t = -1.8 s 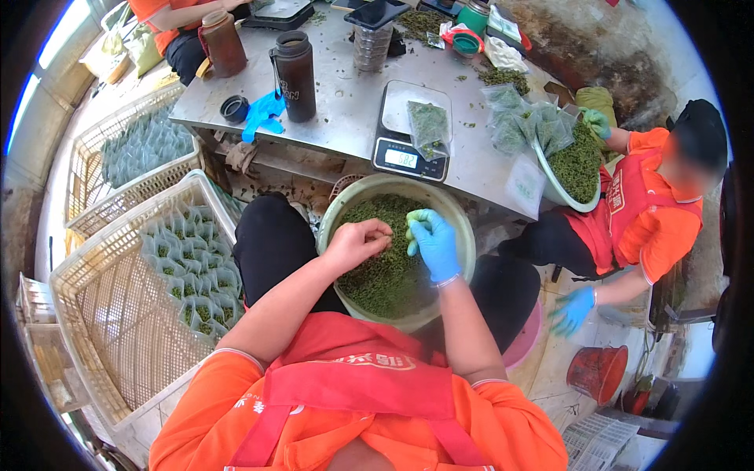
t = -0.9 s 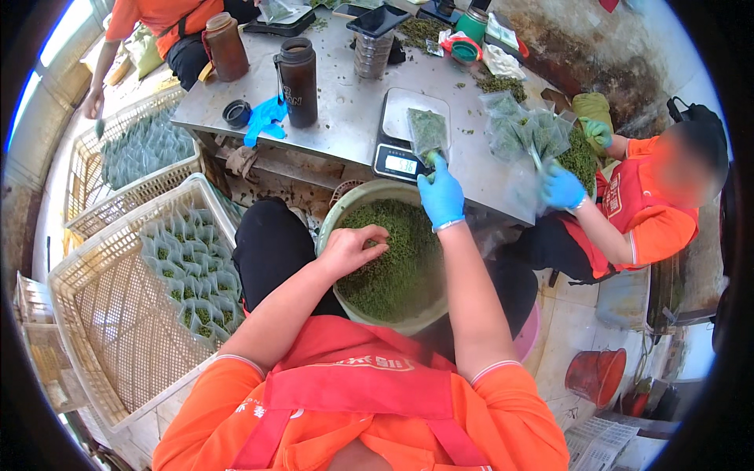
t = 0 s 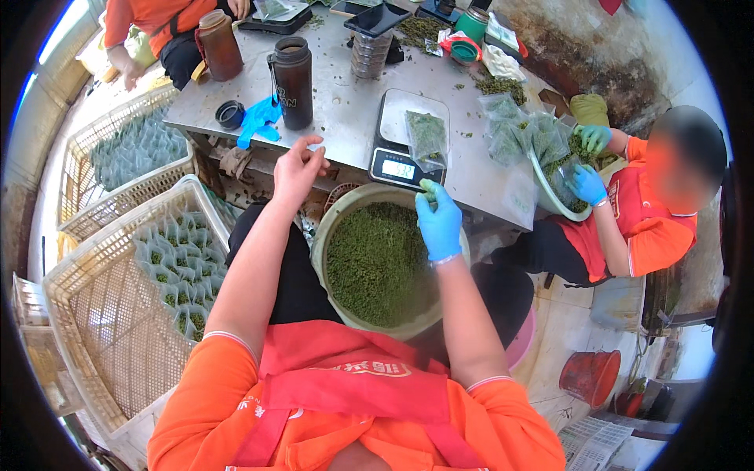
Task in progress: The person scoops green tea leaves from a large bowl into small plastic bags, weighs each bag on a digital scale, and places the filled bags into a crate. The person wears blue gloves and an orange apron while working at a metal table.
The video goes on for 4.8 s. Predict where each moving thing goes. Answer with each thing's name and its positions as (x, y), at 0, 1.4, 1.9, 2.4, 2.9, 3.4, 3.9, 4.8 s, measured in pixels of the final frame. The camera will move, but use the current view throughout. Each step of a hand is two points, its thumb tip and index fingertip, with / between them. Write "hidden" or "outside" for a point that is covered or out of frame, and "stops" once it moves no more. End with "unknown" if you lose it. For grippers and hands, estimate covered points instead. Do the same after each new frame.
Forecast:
small clear bag of green leaves: (426, 138) (346, 159) (343, 158) (302, 161) (109, 283) (133, 260) hidden hidden
small clear bag of green leaves: hidden hidden (514, 135) (417, 132) stops
left hand: (322, 151)/(321, 143) (347, 175)/(336, 150) (354, 170)/(327, 148) (299, 160)/(299, 157) (114, 273)/(115, 275) (142, 266)/(131, 263) (232, 198)/(224, 180) (390, 228)/(395, 210)
right hand: (418, 198)/(423, 182) (378, 190)/(365, 164) (511, 145)/(512, 137) (437, 158)/(427, 136) (412, 239)/(405, 228) (398, 259)/(395, 241) (376, 272)/(380, 270) (396, 226)/(396, 220)

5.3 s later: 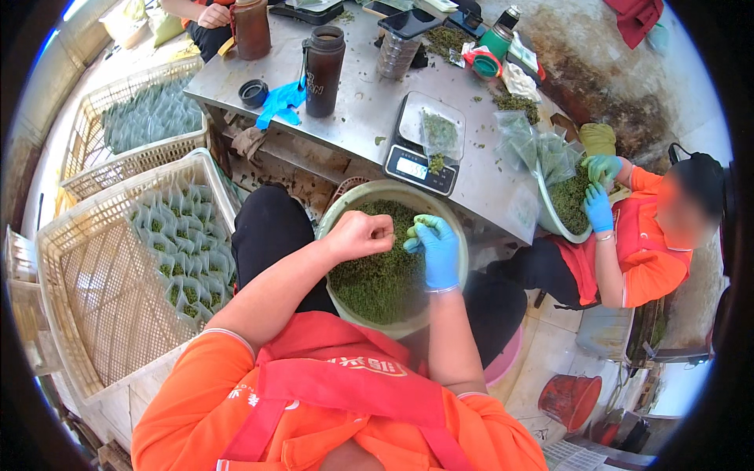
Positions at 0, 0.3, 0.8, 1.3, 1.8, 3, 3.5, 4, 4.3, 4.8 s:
left hand: (388, 237)/(383, 234) (384, 230)/(382, 225) (391, 232)/(378, 228) (393, 235)/(401, 215) (391, 242)/(391, 229) (326, 160)/(320, 159) (312, 165)/(308, 162) (355, 174)/(354, 170) (349, 174)/(346, 169) (358, 173)/(359, 163)
right hand: (418, 227)/(416, 219) (415, 238)/(411, 228) (437, 173)/(432, 179) (398, 224)/(397, 222) (423, 232)/(423, 225) (411, 249)/(409, 242) (443, 179)/(442, 172) (414, 235)/(411, 231) (418, 222)/(412, 220) (423, 225)/(417, 219)

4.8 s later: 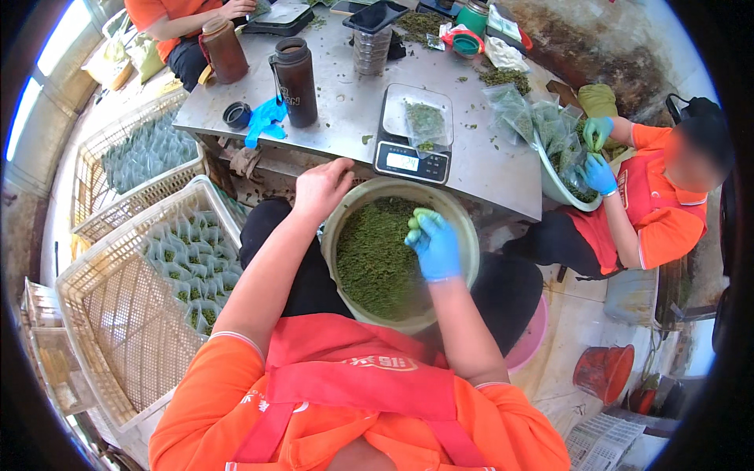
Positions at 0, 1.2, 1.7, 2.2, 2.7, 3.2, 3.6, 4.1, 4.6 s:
small clear bag of green leaves: (424, 124) (425, 121) (373, 145) (372, 148) (350, 142) (287, 159) (132, 278) (160, 259) hidden
small clear bag of green leaves: hidden hidden hidden hidden (520, 115) (439, 125) stops
left hand: (352, 175)/(351, 165) (350, 162)/(348, 154) (356, 171)/(353, 143) (361, 168)/(358, 140) (359, 154)/(337, 137) (281, 163)/(277, 154) (138, 274)/(133, 279) (171, 267)/(155, 271) (333, 233)/(337, 217)
right hand: (424, 216)/(418, 211) (418, 153)/(421, 139) (369, 168)/(365, 163) (375, 176)/(365, 160) (521, 121)/(531, 120) (460, 162)/(458, 144) (432, 217)/(428, 204) (403, 262)/(408, 243) (394, 258)/(396, 251)

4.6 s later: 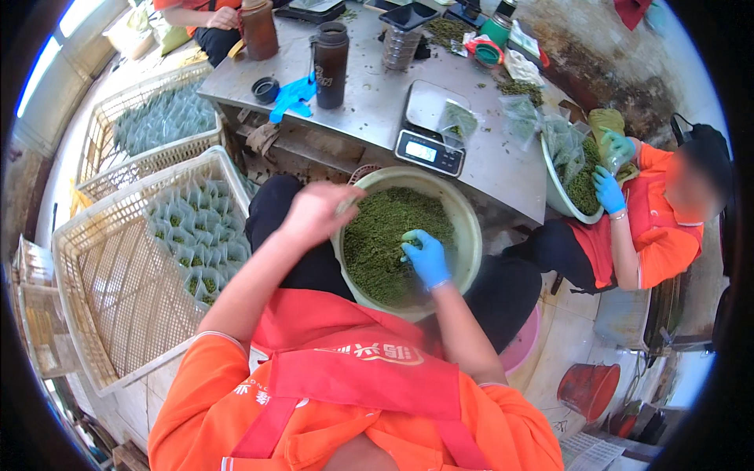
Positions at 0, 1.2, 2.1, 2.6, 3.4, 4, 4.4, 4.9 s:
left hand: (347, 211)/(352, 196) (388, 230)/(387, 222) (393, 232)/(392, 224) (392, 223)/(395, 207) (398, 230)/(402, 216) (398, 229)/(400, 221) (397, 219)/(400, 202) (398, 220)/(398, 220)
right hand: (399, 246)/(402, 240) (444, 152)/(455, 133) (448, 166)/(457, 140) (438, 187)/(444, 174) (451, 154)/(457, 132) (452, 148)/(452, 124) (443, 187)/(446, 178) (413, 221)/(414, 209)

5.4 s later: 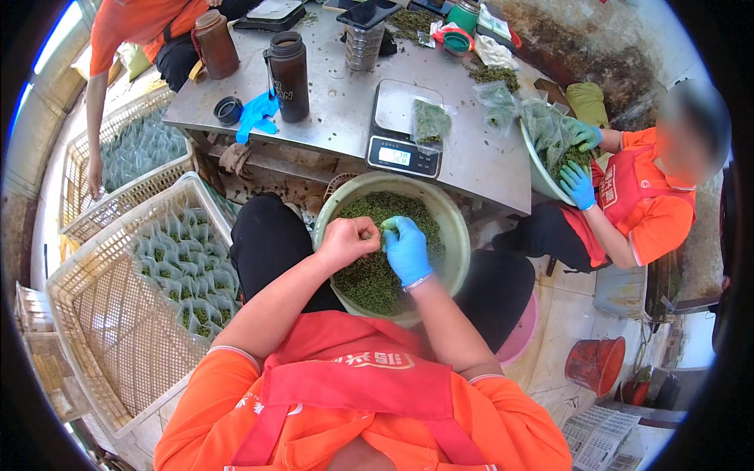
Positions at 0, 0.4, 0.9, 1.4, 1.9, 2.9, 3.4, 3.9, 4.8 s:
small clear bag of green leaves: (430, 122) (430, 122) (430, 122) (430, 122) (430, 122) (430, 122) (432, 116) (358, 147) (344, 141)
left hand: (375, 240)/(373, 239) (368, 230)/(363, 226) (374, 242)/(370, 238) (372, 233)/(371, 235) (366, 241)/(363, 236) (311, 157)/(306, 148) (345, 158)/(341, 147) (349, 170)/(343, 140) (350, 160)/(337, 136)
right hand: (388, 231)/(387, 225) (383, 235)/(381, 232) (399, 240)/(396, 235) (405, 207)/(403, 194) (397, 262)/(394, 259) (421, 224)/(419, 210) (416, 138)/(420, 131) (355, 167)/(351, 157) (412, 141)/(402, 132)

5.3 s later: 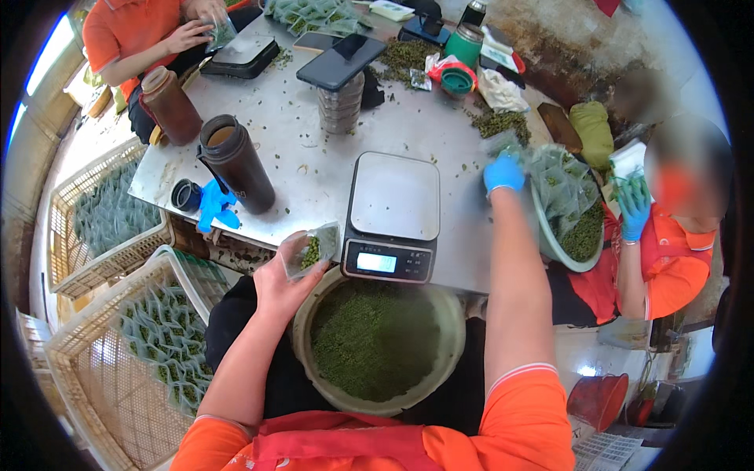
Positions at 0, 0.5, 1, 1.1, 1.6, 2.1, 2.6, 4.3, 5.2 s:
small clear bag of green leaves: (312, 250) (311, 248) (115, 334) (106, 351) (152, 353) hidden hidden hidden hidden
small clear bag of green leaves: (503, 147) (492, 166) (417, 199) (417, 199) (417, 199) (417, 199) (414, 198) (413, 211) (413, 211)
left hand: (322, 266)/(300, 237) (319, 259)/(300, 236) (117, 341)/(112, 330) (111, 354)/(107, 350) (157, 352)/(145, 349) (155, 337)/(133, 325) (315, 294)/(313, 274) (356, 323)/(361, 302) (364, 328)/(368, 312)
right hand: (495, 160)/(504, 154) (513, 186)/(514, 167) (403, 319)/(412, 305) (388, 330)/(399, 318) (383, 339)/(382, 339) (395, 341)/(393, 335) (407, 243)/(407, 218) (394, 325)/(393, 317) (374, 333)/(371, 321)

